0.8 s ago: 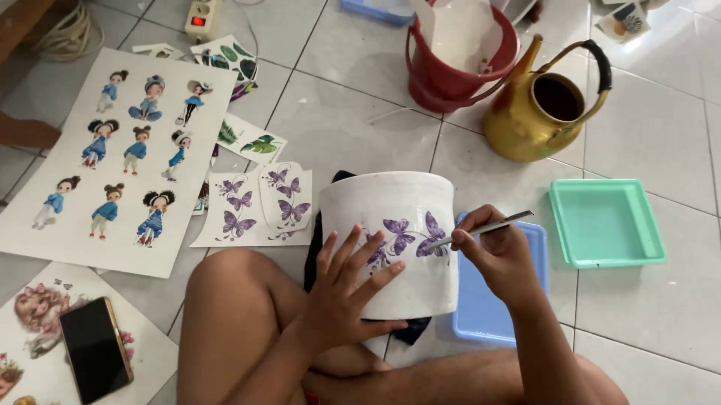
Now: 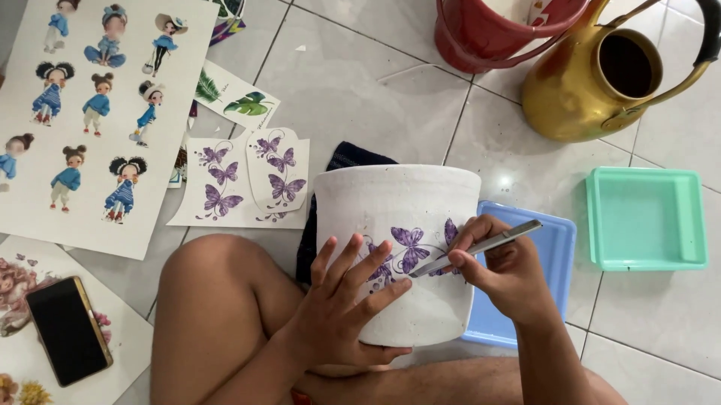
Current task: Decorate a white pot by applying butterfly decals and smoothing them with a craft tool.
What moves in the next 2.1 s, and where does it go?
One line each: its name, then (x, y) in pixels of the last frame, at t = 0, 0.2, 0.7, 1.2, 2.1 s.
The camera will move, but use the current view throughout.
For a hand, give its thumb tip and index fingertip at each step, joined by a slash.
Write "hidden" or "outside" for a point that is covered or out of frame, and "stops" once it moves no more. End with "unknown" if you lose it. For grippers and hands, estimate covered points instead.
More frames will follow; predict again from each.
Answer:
silver craft knife: (478, 247) (475, 245) (470, 234) (474, 228) (472, 218)
white pot with butterfly decals: (399, 253) (398, 252) (395, 248) (396, 245) (395, 238)
left hand: (413, 352)/(408, 284) (411, 351)/(401, 277) (411, 347)/(405, 269) (411, 343)/(403, 266) (407, 337)/(399, 260)
right hand: (449, 254)/(457, 256) (448, 252)/(455, 253) (446, 245)/(450, 241) (448, 236)/(455, 234) (447, 226)/(455, 227)

